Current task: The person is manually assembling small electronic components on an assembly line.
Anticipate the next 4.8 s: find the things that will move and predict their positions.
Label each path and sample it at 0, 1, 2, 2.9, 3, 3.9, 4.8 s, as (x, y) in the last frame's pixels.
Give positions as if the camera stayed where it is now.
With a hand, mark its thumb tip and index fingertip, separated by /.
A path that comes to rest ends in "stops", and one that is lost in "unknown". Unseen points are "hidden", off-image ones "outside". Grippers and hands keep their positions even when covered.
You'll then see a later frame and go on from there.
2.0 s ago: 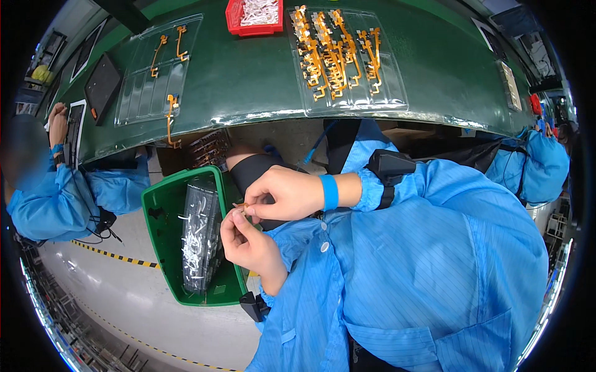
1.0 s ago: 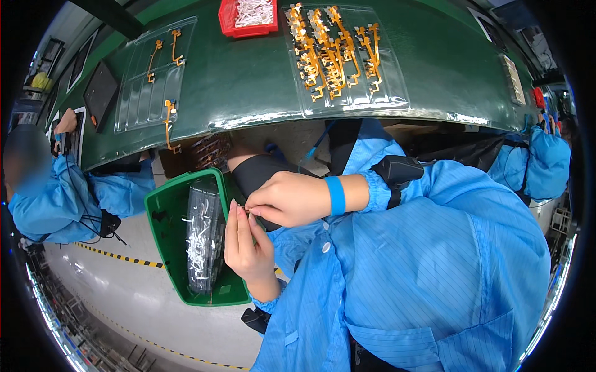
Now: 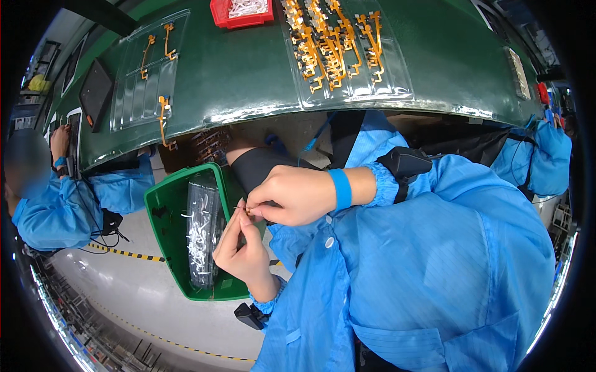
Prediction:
orange flex ribbon cable: (245, 209) (243, 211) (244, 207) (250, 213) (250, 212) (239, 181) (126, 126)
left hand: (243, 214)/(240, 203) (238, 221)/(241, 213) (235, 217)/(237, 207) (252, 208)/(247, 203) (252, 208)/(249, 202) (236, 216)/(260, 191) (128, 122)/(129, 119)
right hand: (259, 215)/(257, 216) (256, 223)/(260, 222) (254, 217)/(255, 218) (264, 206)/(262, 206) (264, 206)/(263, 207) (248, 186)/(238, 185) (301, 135)/(296, 132)

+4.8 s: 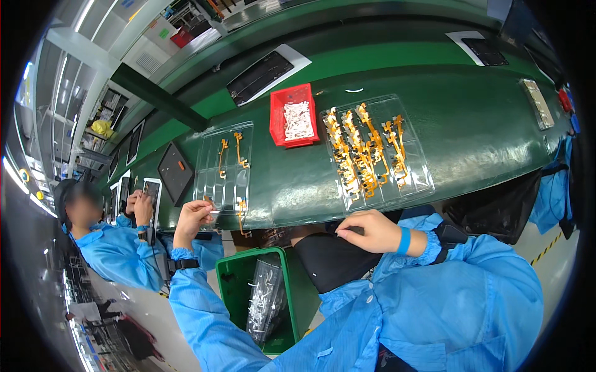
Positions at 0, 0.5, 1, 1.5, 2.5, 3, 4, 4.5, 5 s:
orange flex ribbon cable: (209, 210) (220, 206) (221, 198) stops
orange flex ribbon cable: (399, 160) (399, 160) (399, 160) (399, 160) (389, 154) (372, 158) (280, 289) (285, 310) (288, 309)
left hand: (209, 206)/(210, 204) (218, 198)/(218, 197) (245, 194)/(247, 196) (399, 178)/(393, 161) (381, 160)/(380, 158) (345, 174)/(360, 165) (270, 317)/(268, 317) (286, 309)/(284, 310) (287, 308)/(285, 311)
right hand: (343, 235)/(340, 232) (367, 241)/(363, 239) (413, 179)/(411, 165) (409, 184)/(409, 162) (403, 173)/(398, 152) (406, 176)/(402, 153) (292, 297)/(294, 296) (289, 307)/(291, 306) (288, 304)/(292, 305)

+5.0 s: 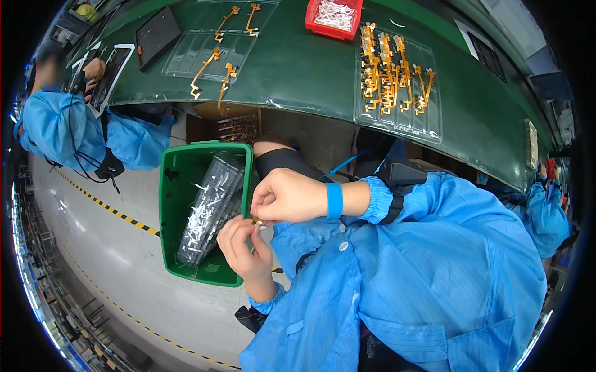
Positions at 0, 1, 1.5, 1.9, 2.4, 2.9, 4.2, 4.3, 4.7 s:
orange flex ribbon cable: (258, 221) (264, 209) (271, 214) (269, 205) (291, 199) (330, 199) (300, 176) (298, 176) (297, 181)
left hand: (251, 222)/(250, 225) (267, 216)/(261, 217) (273, 220)/(268, 220) (209, 237)/(196, 226) (274, 208)/(287, 208) (311, 200)/(314, 205) (200, 233)/(196, 232) (197, 235)/(196, 240) (215, 216)/(212, 209)
right hand: (260, 214)/(262, 218) (262, 201)/(264, 206) (275, 211)/(274, 210) (272, 199)/(270, 202) (304, 180)/(299, 185) (331, 196)/(323, 196) (314, 182)/(309, 181) (311, 182)/(306, 181) (312, 184)/(307, 187)

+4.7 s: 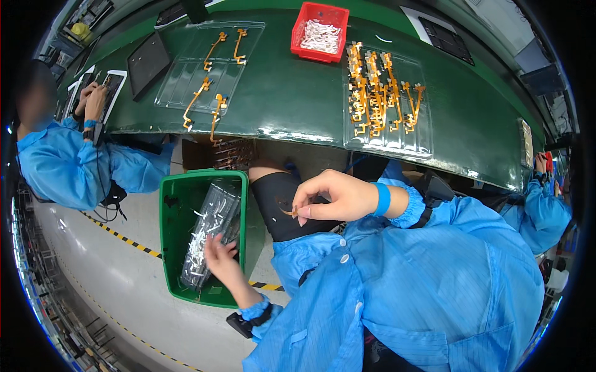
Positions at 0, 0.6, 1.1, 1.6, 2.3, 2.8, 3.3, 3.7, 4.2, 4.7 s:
orange flex ribbon cable: (290, 211) (306, 221) (311, 215) (315, 214) (306, 207) (315, 211) (293, 221) (311, 211) (322, 220) (347, 204)
left hand: (215, 242)/(211, 235) (286, 221)/(295, 228) (295, 223)/(290, 215) (299, 221)/(301, 211) (187, 252)/(187, 248) (292, 219)/(292, 218) (257, 238)/(266, 233) (272, 237)/(283, 231) (267, 253)/(276, 250) (320, 214)/(317, 200)
right hand: (305, 213)/(300, 216) (316, 221)/(310, 219) (314, 220)/(309, 221) (315, 220)/(312, 220) (311, 206)/(304, 213) (325, 213)/(316, 211) (318, 204)/(309, 210) (318, 179)/(296, 193) (336, 203)/(328, 202) (339, 209)/(331, 203)

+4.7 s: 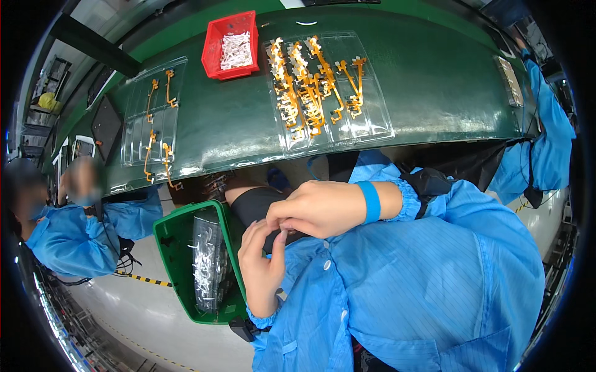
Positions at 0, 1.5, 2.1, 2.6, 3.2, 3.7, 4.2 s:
orange flex ribbon cable: (282, 228) (133, 160) (157, 120) hidden hidden hidden hidden
orange flex ribbon cable: (350, 81) (350, 81) (350, 81) (352, 80) (350, 83) (344, 89) (353, 99)
left hand: (277, 233)/(271, 221) (133, 152)/(135, 153) (257, 119)/(256, 117) (354, 105)/(346, 93) (349, 90)/(341, 90) (336, 79)/(332, 88) (346, 89)/(340, 97)
right hand: (288, 228)/(277, 224) (393, 127)/(392, 124) (375, 129)/(376, 109) (377, 131)/(378, 113) unknown

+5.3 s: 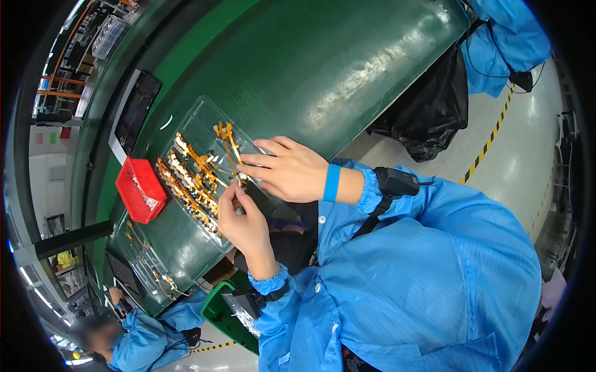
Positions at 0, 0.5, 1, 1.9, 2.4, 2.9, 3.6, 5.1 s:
orange flex ribbon cable: (235, 177) (191, 203) (220, 274) (237, 328) (234, 327) (240, 323) (230, 321) (231, 325)
left hand: (240, 190)/(242, 190) (186, 228)/(190, 216) (213, 304)/(214, 287) (252, 339)/(254, 335) (244, 321)/(241, 321) (246, 317)/(244, 319) (253, 336)/(245, 337) (247, 332)/(245, 333)
right hand: (264, 183)/(245, 167) (263, 185)/(243, 166) (255, 222)/(246, 224) (233, 305)/(226, 304) (241, 320)/(231, 321) (241, 317)/(233, 316) (231, 312)/(228, 310) (234, 317)/(233, 315)

